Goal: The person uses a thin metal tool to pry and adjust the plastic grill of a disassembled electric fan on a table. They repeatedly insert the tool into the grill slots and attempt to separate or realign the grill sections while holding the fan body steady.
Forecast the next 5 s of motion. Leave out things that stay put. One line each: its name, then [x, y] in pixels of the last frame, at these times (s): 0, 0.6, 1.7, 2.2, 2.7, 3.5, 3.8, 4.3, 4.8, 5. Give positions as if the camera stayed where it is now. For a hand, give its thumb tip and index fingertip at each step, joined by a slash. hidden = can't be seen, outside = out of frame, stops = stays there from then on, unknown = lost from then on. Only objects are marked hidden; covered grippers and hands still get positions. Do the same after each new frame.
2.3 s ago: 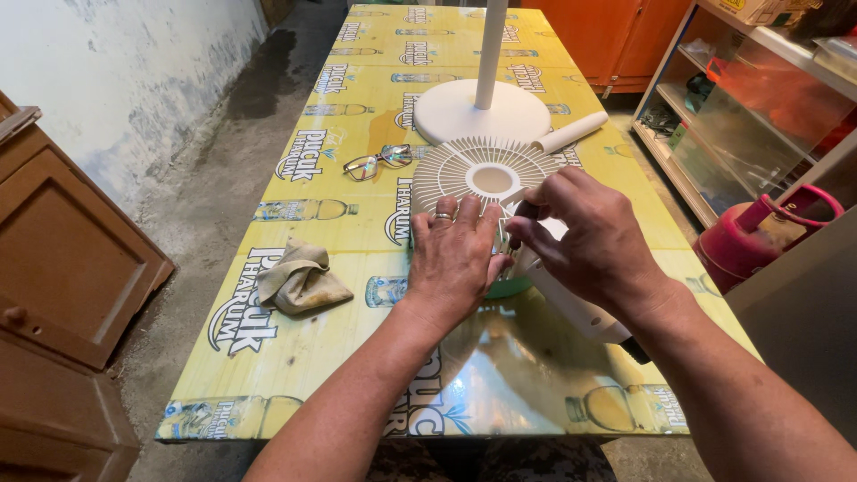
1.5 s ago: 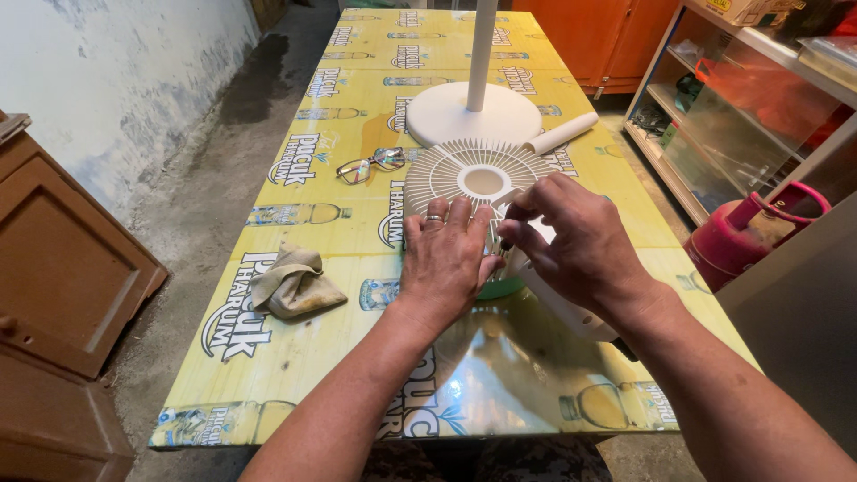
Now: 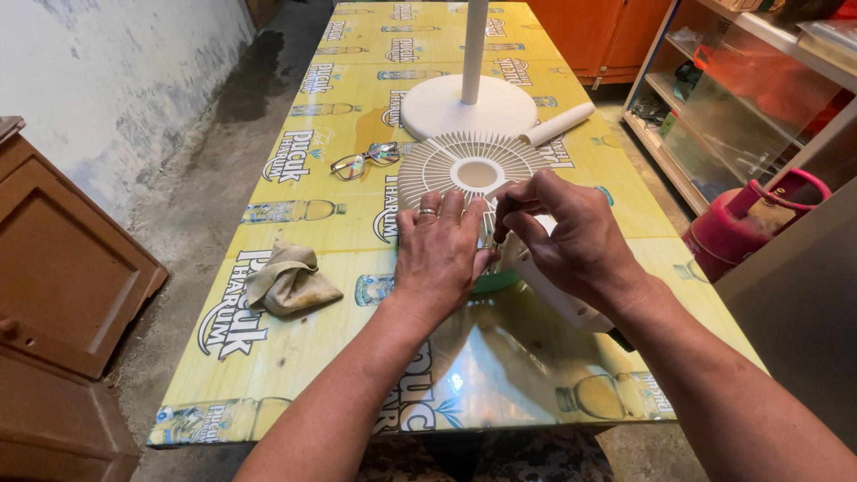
white and green fan head: [479, 210] [481, 210] [481, 208] [475, 213] [475, 213] [488, 216] [501, 220] [488, 225] [494, 234] [488, 236]
brown-handled screwdriver: [501, 228] [501, 226] [503, 222] [507, 222] [506, 221] hidden hidden hidden [609, 232] [614, 229]
left hand: [492, 257]/[479, 203] [492, 258]/[478, 203] [491, 256]/[480, 201] [394, 233]/[392, 209] [411, 250]/[402, 230] [456, 251]/[408, 217] [467, 254]/[414, 216] [501, 298]/[432, 221] [477, 342]/[456, 243] [437, 334]/[442, 234]
right hand: [509, 216]/[516, 201] [505, 218]/[518, 200] [505, 219]/[519, 198] [509, 221]/[518, 198] [513, 218]/[519, 195] [572, 226]/[569, 255] [559, 254]/[556, 287] [535, 318]/[520, 306] [586, 242]/[579, 204] [591, 241]/[582, 202]

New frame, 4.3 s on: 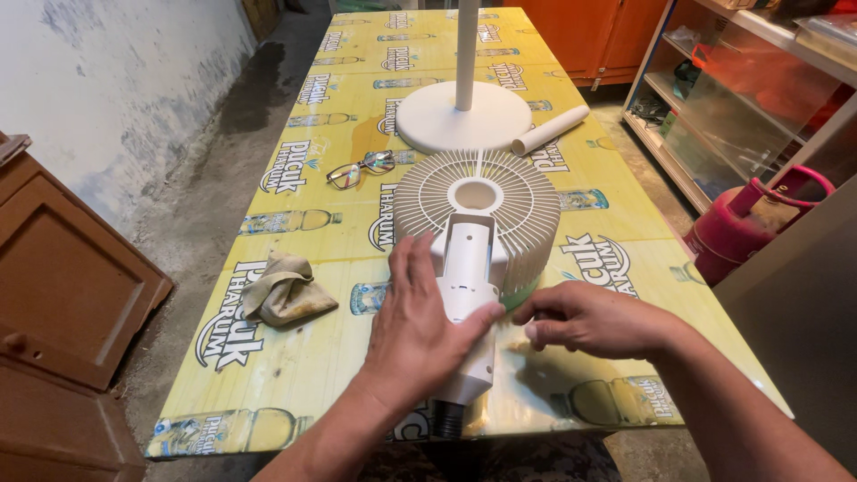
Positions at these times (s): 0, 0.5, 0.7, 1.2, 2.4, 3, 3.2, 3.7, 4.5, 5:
white and green fan head: [477, 237] [484, 245] [479, 248] [482, 248] [480, 249] [484, 244] [484, 244] [484, 245] [473, 262] [473, 262]
brown-handled screwdriver: hidden [602, 239] [607, 236] [600, 243] [598, 255] [581, 267] [579, 268] hidden hidden [517, 150]
left hand: [492, 311]/[421, 234] [470, 355]/[447, 255] [429, 348]/[432, 247] [392, 307]/[417, 231] [442, 319]/[453, 228] [499, 332]/[481, 253] [497, 329]/[483, 256] [475, 312]/[480, 252] [414, 154]/[420, 155] [411, 161]/[417, 162]
right hand: [529, 328]/[514, 316] [579, 250]/[571, 212] [584, 248]/[573, 209] [575, 256]/[564, 221] [555, 276]/[552, 247] [536, 319]/[534, 241] [536, 319]/[535, 244] [538, 300]/[541, 239] [433, 167]/[430, 157] [427, 146]/[444, 160]

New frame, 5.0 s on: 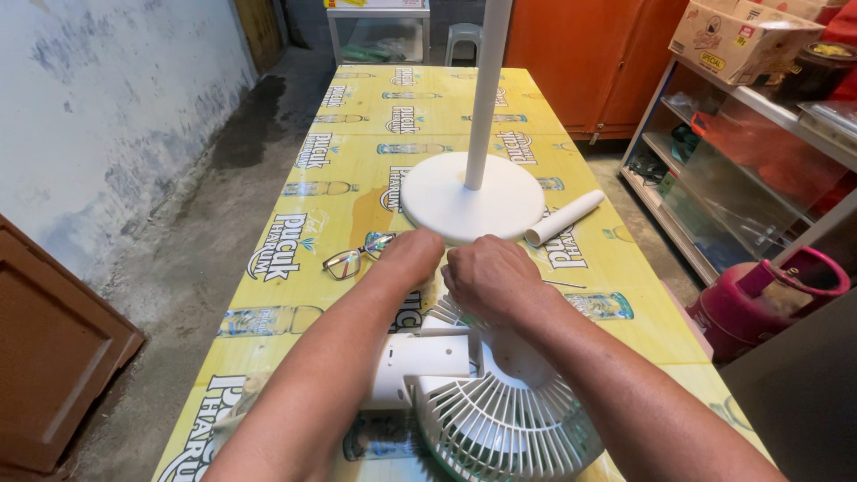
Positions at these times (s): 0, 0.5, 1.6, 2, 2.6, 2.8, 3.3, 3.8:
brown-handled screwdriver: [556, 283] [562, 282] [562, 284] [563, 283] [593, 323] [607, 354] hidden hidden
left hand: [422, 258]/[428, 258] [420, 265]/[424, 266] [405, 275]/[412, 272] [413, 269]/[421, 269] [435, 285]/[442, 265] [440, 312]/[443, 294] [449, 363]/[449, 353] [448, 384]/[450, 372]
right hand: [449, 269]/[467, 283] [451, 266]/[471, 279] [448, 267]/[469, 278] [450, 267]/[470, 278] [465, 306]/[482, 295] [469, 336]/[487, 322] [459, 372]/[473, 354] [461, 395]/[470, 378]

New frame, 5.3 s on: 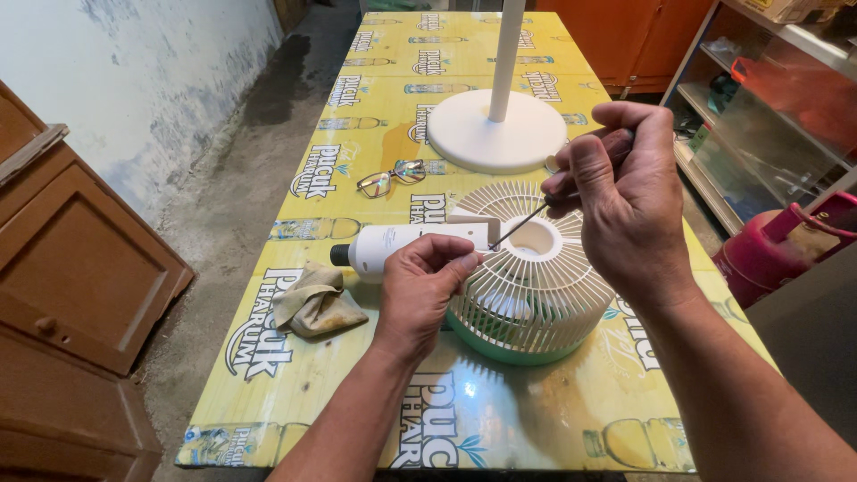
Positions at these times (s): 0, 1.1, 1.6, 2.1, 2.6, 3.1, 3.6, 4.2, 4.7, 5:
brown-handled screwdriver: [556, 198] [540, 211] [534, 216] [533, 225] [538, 230] [556, 251] [570, 265] [590, 287] [613, 332] [603, 337]
left hand: [476, 258]/[471, 249] [472, 263]/[471, 252] [473, 264]/[472, 255] [474, 265]/[473, 256] [472, 271]/[471, 260] [480, 287]/[482, 277] [482, 299]/[490, 288] [483, 334]/[486, 326] [522, 385]/[528, 365] [518, 385]/[526, 363]
right hand: [580, 137]/[591, 119] [565, 155]/[573, 138] [557, 172]/[564, 145] [546, 184]/[561, 161] [549, 218]/[575, 162] [568, 239]/[600, 187] [578, 253]/[612, 202] [600, 282]/[632, 224] [619, 335]/[662, 274] [605, 349]/[648, 290]

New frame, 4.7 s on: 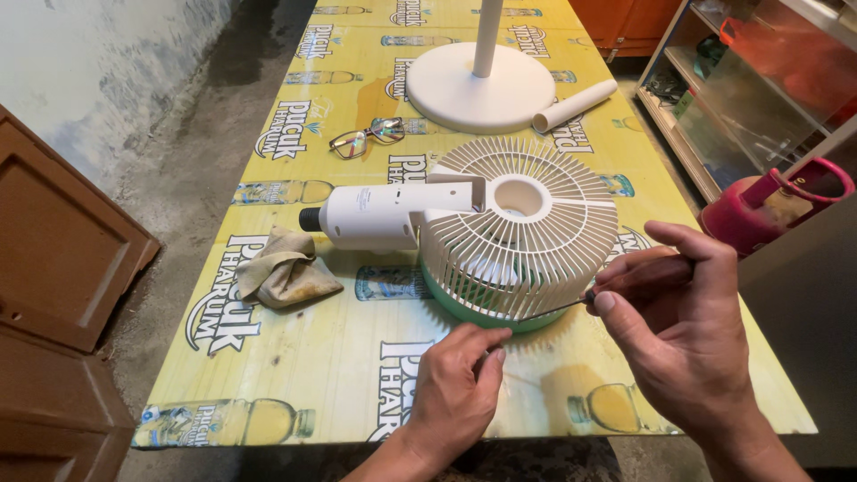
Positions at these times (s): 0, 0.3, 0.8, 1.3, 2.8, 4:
brown-handled screwdriver: [595, 296] [585, 302] [568, 303] [560, 310] [545, 312] [545, 309]
left hand: [499, 352]/[506, 332] [495, 353]/[503, 331] [493, 356]/[503, 324] stops
right hand: [600, 299]/[649, 234] [586, 314]/[633, 251] [567, 318]/[610, 259] [554, 324]/[594, 273] [538, 329]/[552, 279] [541, 328]/[556, 272]

